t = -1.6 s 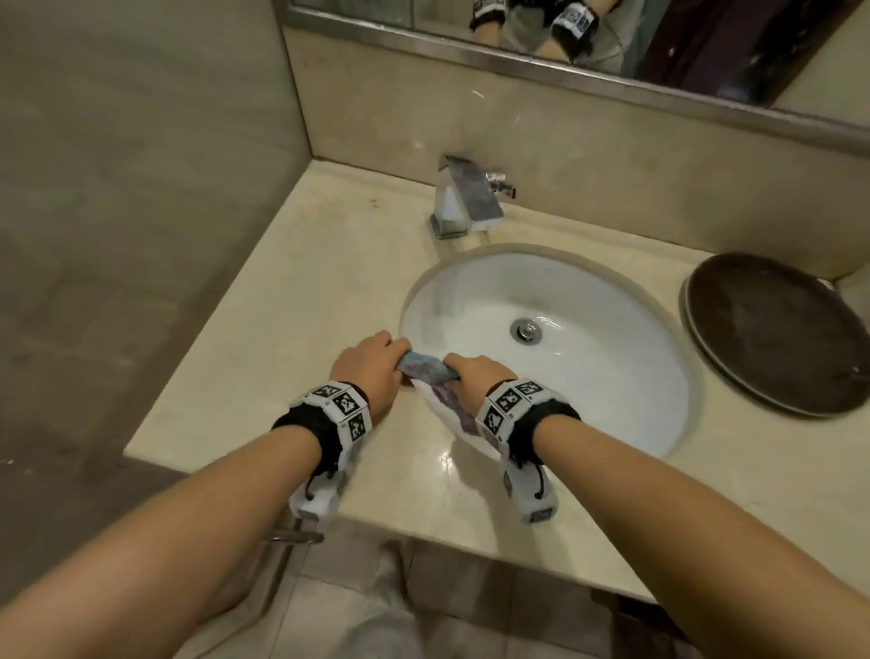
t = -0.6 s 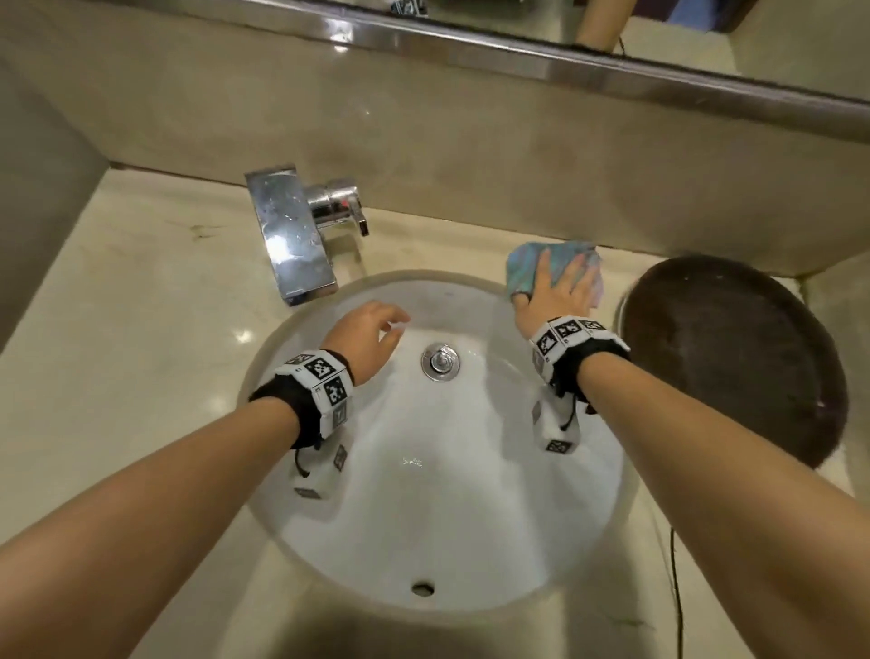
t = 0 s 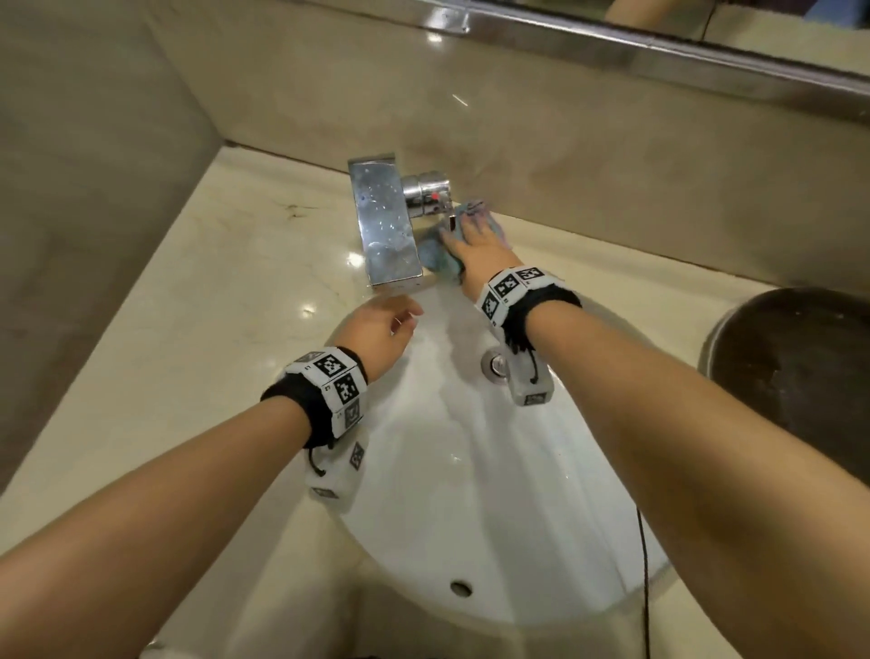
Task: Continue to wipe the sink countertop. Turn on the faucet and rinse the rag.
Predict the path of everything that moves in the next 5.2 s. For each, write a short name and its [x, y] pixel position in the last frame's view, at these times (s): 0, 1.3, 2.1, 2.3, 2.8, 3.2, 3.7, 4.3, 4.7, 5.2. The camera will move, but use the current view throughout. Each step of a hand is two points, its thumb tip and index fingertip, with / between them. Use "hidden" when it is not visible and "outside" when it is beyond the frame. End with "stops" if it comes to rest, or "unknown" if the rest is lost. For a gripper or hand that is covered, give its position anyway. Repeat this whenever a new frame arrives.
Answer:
blue and pink striped rag: [459, 238] [406, 343] [421, 358] [430, 347] [417, 360] [428, 356] [419, 361] [420, 362] [436, 370] [410, 385]
left hand: [410, 315]/[420, 310] [394, 332]/[393, 310] [390, 340]/[392, 337] [388, 322]/[397, 334] [402, 322]/[417, 331] [392, 319]/[404, 323] [411, 326]/[425, 321] [390, 368]/[384, 356] [389, 359]/[385, 337] [398, 322]/[416, 320]
right hand: [459, 275]/[442, 225] [441, 336]/[436, 310] [440, 319]/[454, 334] [452, 332]/[466, 324] [433, 334]/[446, 336] [464, 344]/[463, 346] [427, 386]/[430, 341] [434, 342]/[446, 331] [471, 331]/[463, 318] [420, 394]/[411, 402]

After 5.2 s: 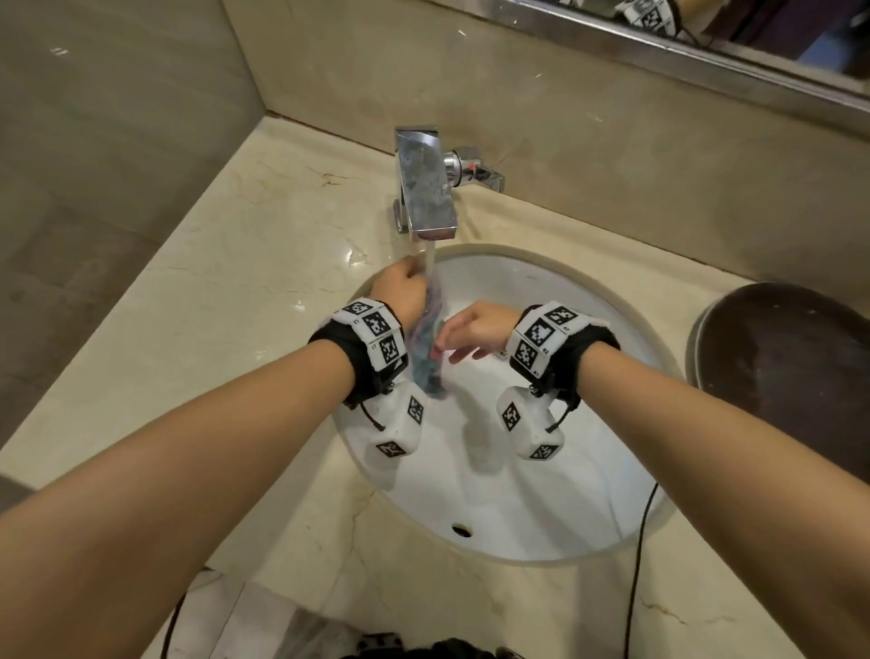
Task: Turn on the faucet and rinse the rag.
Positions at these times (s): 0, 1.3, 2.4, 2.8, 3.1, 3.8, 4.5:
blue and pink striped rag: [428, 340] [440, 320] [431, 314] [445, 306] [446, 314] [432, 315] [420, 314]
left hand: [423, 280]/[439, 281] [409, 314]/[429, 278] [423, 298]/[421, 268] [429, 323]/[418, 315] [435, 312]/[409, 312] [413, 285]/[430, 279] [418, 288]/[436, 283]
right hand: [439, 346]/[430, 353] [451, 284]/[445, 286] [460, 283]/[450, 274] [475, 260]/[454, 253] [506, 257]/[484, 250] [446, 300]/[429, 289] [440, 273]/[411, 295]

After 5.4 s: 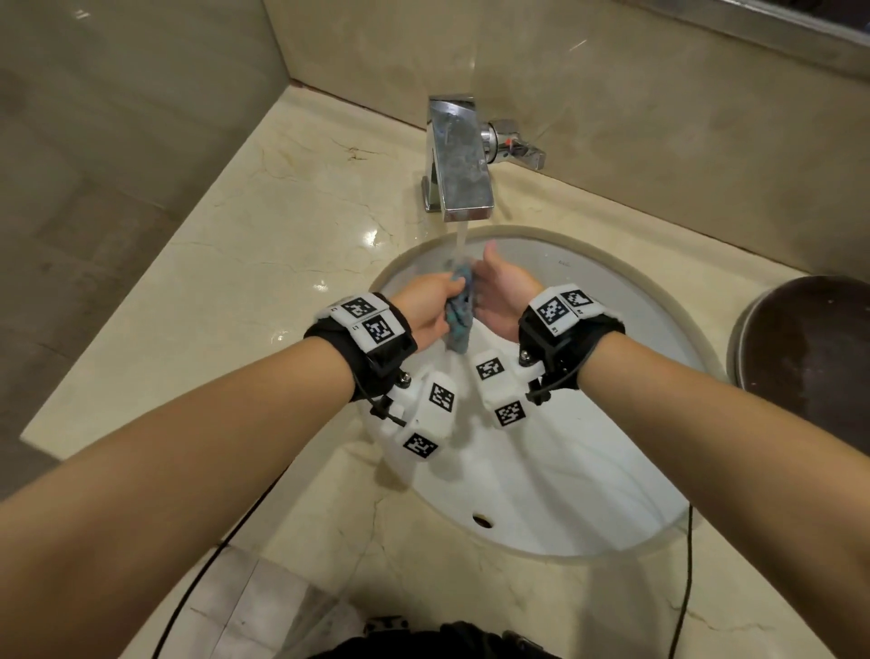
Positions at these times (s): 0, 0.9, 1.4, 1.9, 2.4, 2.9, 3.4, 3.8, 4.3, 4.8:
blue and pink striped rag: [461, 307] [458, 303] [486, 302] [458, 300] [463, 289] [458, 297] [478, 293] [472, 303] [463, 301] [473, 289]
left hand: [457, 282]/[476, 284] [441, 266]/[453, 258] [436, 320]/[430, 308] [451, 292]/[464, 290] [457, 293]/[471, 292] [434, 308]/[445, 306] [466, 310]/[458, 275] [453, 296]/[438, 293] [446, 264]/[458, 271] [466, 266]/[479, 280]
right hand: [488, 244]/[447, 271] [478, 308]/[472, 293] [530, 257]/[524, 260] [471, 283]/[451, 290] [465, 270]/[451, 280] [482, 266]/[464, 272] [478, 249]/[478, 249] [508, 242]/[506, 257] [504, 288]/[509, 290] [467, 265]/[451, 267]

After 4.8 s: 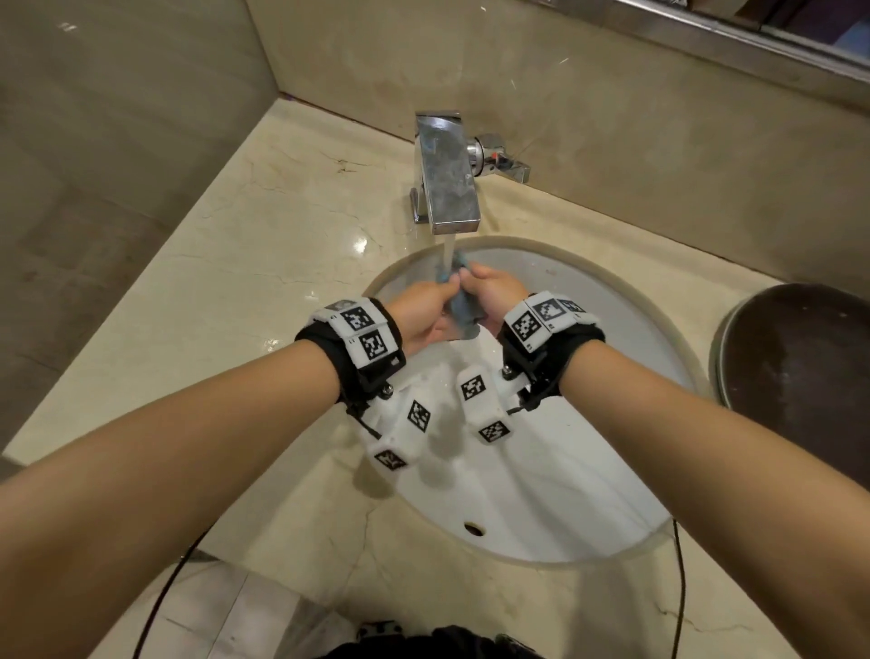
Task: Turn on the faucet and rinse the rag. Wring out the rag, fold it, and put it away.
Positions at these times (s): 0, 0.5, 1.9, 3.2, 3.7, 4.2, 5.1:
blue and pink striped rag: [462, 299] [448, 311] [469, 284] [517, 271] [524, 274] [525, 277] [534, 279]
left hand: [455, 277]/[469, 290] [462, 289]/[457, 292] [475, 320]/[462, 274] [537, 320]/[550, 265] [541, 314]/[560, 286] [548, 313]/[569, 290] [526, 277]/[532, 257]
right hand: [456, 276]/[440, 277] [470, 279]/[458, 285] [498, 277]/[485, 271] [533, 279]/[512, 250] [539, 285]/[540, 271] [542, 312]/[497, 218] [525, 311]/[529, 314]

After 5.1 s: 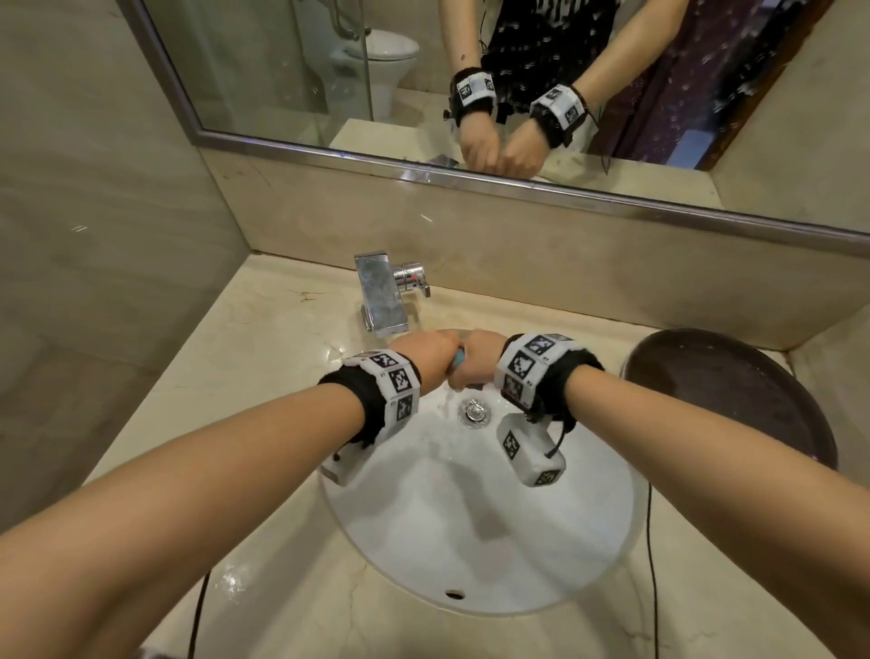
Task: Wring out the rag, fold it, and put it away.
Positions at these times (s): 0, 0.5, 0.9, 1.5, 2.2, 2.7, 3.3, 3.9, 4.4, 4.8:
blue and pink striped rag: [457, 359] [459, 349] [457, 367] [447, 336] [449, 343] [450, 347] [368, 286] [247, 300] [154, 303] [122, 316]
left hand: [450, 359]/[454, 343] [471, 383]/[463, 373] [444, 361]/[446, 345] [449, 362]/[440, 362] [437, 326]/[434, 322] [439, 345]/[444, 322] [366, 299]/[358, 281] [222, 300]/[205, 267] [114, 272]/[80, 258] [58, 269]/[73, 231]
right hand: [455, 384]/[458, 386] [469, 351]/[453, 326] [447, 390]/[457, 388] [467, 356]/[441, 302] [438, 380]/[444, 377] [428, 372]/[440, 357] [405, 279]/[409, 281] [241, 215]/[231, 220] [212, 215]/[206, 228] [203, 249]/[215, 273]

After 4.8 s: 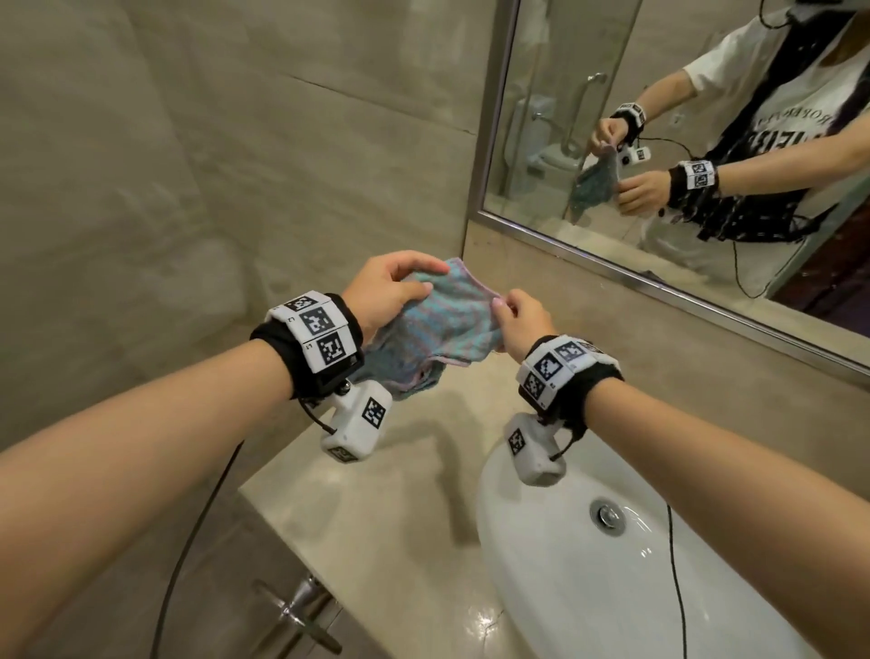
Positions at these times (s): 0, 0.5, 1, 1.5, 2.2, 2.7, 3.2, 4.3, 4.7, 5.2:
blue and pink striped rag: [432, 326] [414, 342] [416, 350] [424, 379] [409, 360] [414, 457] [411, 444] [364, 448] [364, 450] [423, 391]
left hand: [426, 286]/[447, 267] [395, 291]/[401, 281] [389, 280]/[388, 275] [402, 348]/[361, 382] [362, 355]/[346, 346] [359, 458]/[351, 454] [345, 423]/[350, 408] [339, 426]/[351, 438] [340, 470]/[332, 465] [402, 380]/[401, 391]
right hand: [492, 298]/[491, 316] [463, 298]/[485, 332] [467, 277]/[482, 318] [475, 364]/[472, 356] [468, 365]/[473, 358] [467, 461]/[474, 450] [461, 434]/[481, 443] [371, 402]/[373, 410] [380, 435]/[393, 431] [433, 370]/[428, 362]

